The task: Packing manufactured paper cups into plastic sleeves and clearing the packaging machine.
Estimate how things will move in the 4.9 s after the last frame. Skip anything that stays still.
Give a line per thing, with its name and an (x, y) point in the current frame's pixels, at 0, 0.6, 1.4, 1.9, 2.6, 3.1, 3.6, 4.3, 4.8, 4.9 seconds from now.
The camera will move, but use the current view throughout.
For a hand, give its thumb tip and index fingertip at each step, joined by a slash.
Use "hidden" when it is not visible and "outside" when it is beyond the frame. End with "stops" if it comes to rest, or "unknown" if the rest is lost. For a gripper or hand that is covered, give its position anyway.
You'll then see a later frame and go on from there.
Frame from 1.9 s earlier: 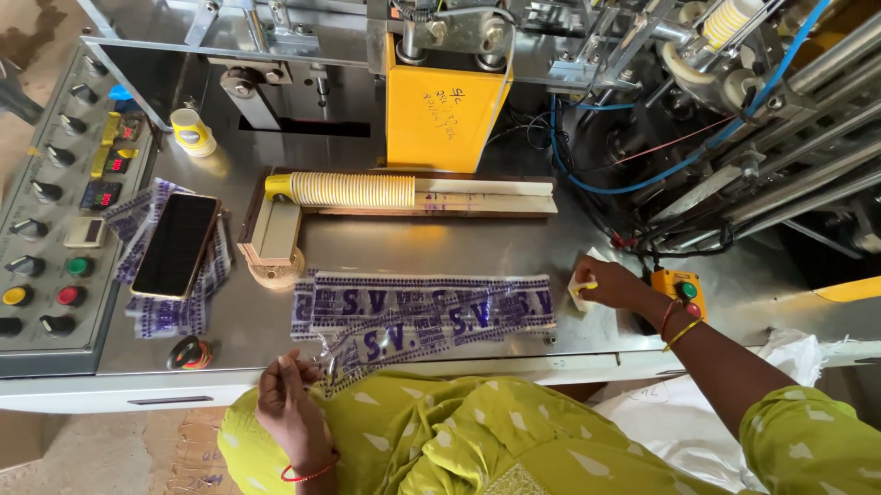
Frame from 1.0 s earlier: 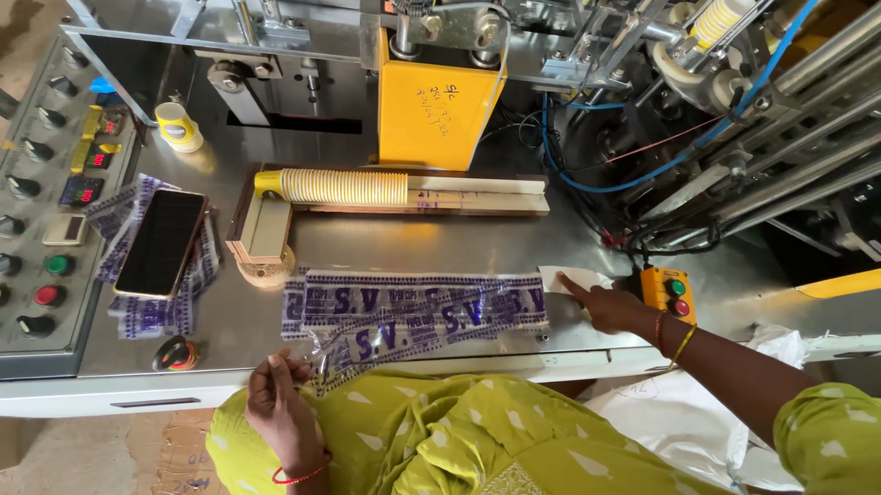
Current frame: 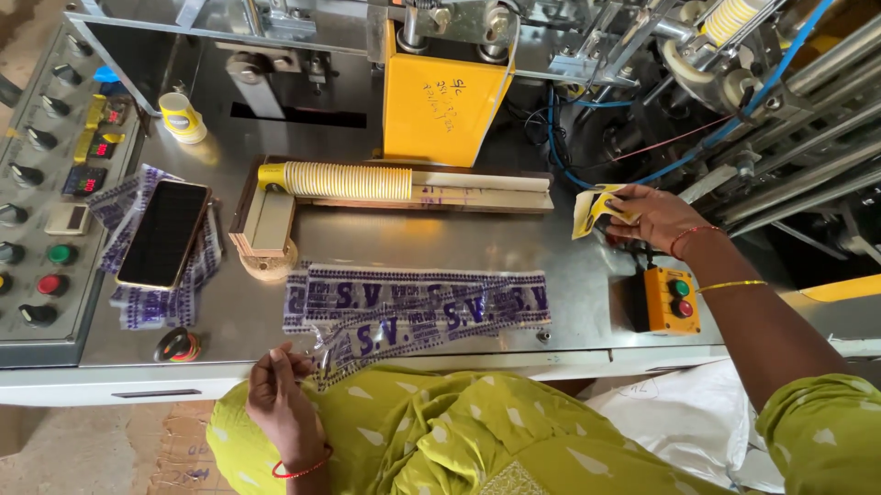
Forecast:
flattened white and yellow paper cup blank: (597, 209) (583, 242) (581, 240) (579, 237) (575, 240) stops
right hand: (618, 204)/(615, 197) (615, 212)/(610, 220) (583, 263)/(583, 258) (574, 268)/(579, 261) (579, 273)/(568, 234) (585, 276)/(559, 217) (585, 277)/(559, 209) (585, 278)/(558, 210) (583, 275)/(561, 212) (582, 266)/(559, 210)

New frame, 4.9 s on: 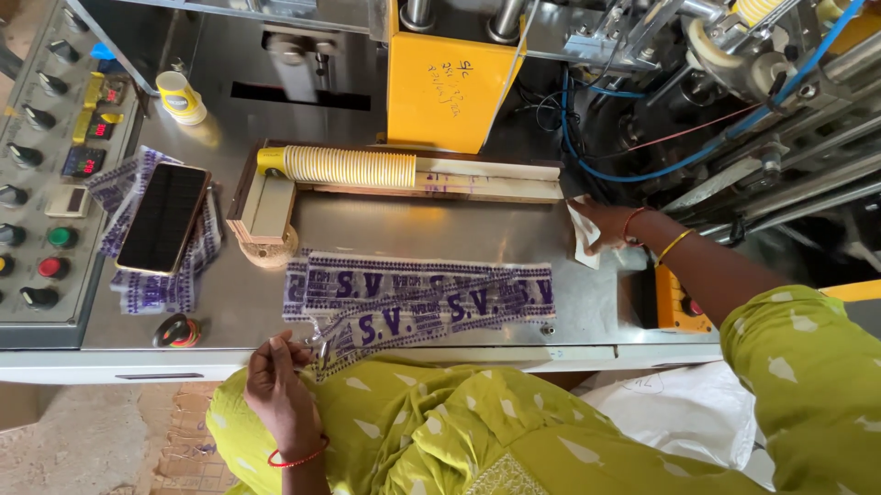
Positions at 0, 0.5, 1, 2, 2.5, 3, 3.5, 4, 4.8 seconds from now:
right hand: (593, 257)/(573, 198) (581, 238)/(571, 199) (588, 259)/(570, 194) (583, 259)/(573, 201) (580, 256)/(577, 234) (582, 260)/(578, 236) (580, 262)/(574, 221) (580, 263)/(569, 204) (578, 265)/(566, 197)

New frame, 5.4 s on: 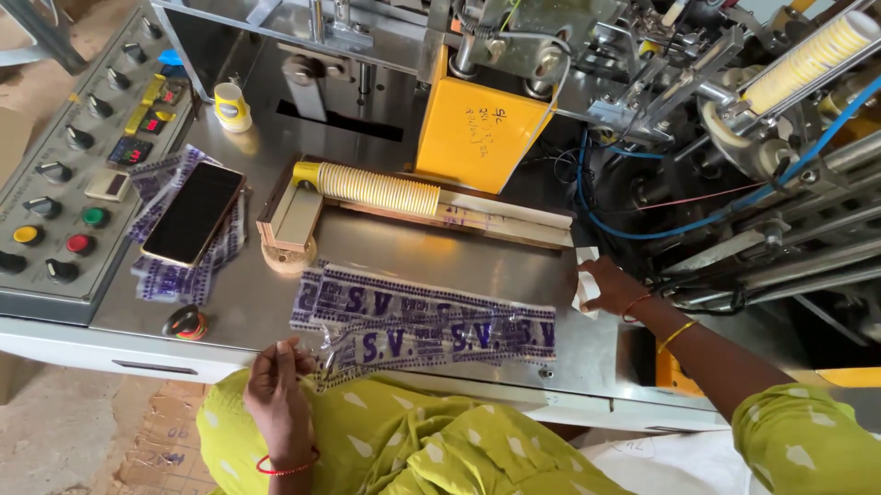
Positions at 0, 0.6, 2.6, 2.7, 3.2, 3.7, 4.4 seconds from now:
shorter stack of yellow paper cups: (801, 66) (801, 66) outside outside (499, 213) (483, 210) (494, 215)
right hand: (585, 313)/(578, 268) (580, 307)/(576, 263) outside (778, 64)/(841, 9) (520, 214)/(522, 217) (503, 213)/(506, 208) (471, 219)/(472, 194)

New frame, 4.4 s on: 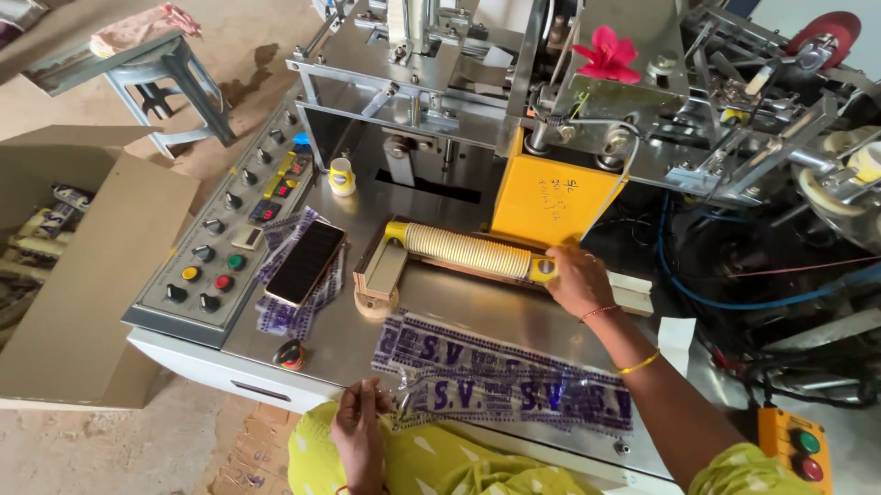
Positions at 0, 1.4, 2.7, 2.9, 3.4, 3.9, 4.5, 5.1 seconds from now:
clear plastic sleeve with purple print: (496, 396) (408, 398) (383, 428) (392, 454) (390, 434) (384, 417) (392, 440) (404, 429)
long stack of yellow paper cups: (454, 249) (417, 398) (386, 417) (404, 441) (403, 425) (393, 407) (404, 431) (415, 424)
shorter stack of yellow paper cups: (567, 275) (538, 313) stops
left hand: (364, 385)/(377, 381) (351, 359)/(356, 352) (461, 465)/(461, 456) (387, 473)/(341, 419) (405, 494)/(424, 484) (398, 456)/(409, 434) (398, 454)/(375, 437) (399, 447)/(409, 450)
right hand: (544, 278)/(545, 255) (395, 366)/(376, 358) (436, 468)/(421, 442) (418, 413)/(430, 407) (426, 366)/(402, 348) (440, 444)/(421, 437) (391, 420)/(384, 424) (425, 421)/(423, 412)

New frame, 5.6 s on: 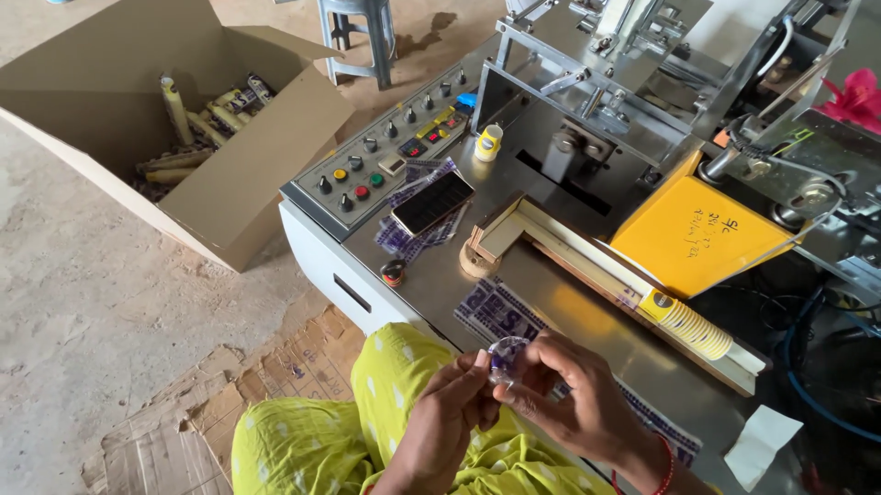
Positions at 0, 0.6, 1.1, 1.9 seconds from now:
clear plastic sleeve with purple print: (507, 362) (489, 361) (446, 267) hidden
long stack of yellow paper cups: (507, 364) (486, 368) (444, 273) hidden
left hand: (478, 352)/(497, 376) (457, 332)/(464, 327) (453, 288)/(437, 239) (459, 359)/(458, 352)
right hand: (502, 394)/(514, 383) (521, 388)/(542, 408) (543, 399)/(542, 412) (676, 328)/(694, 318)

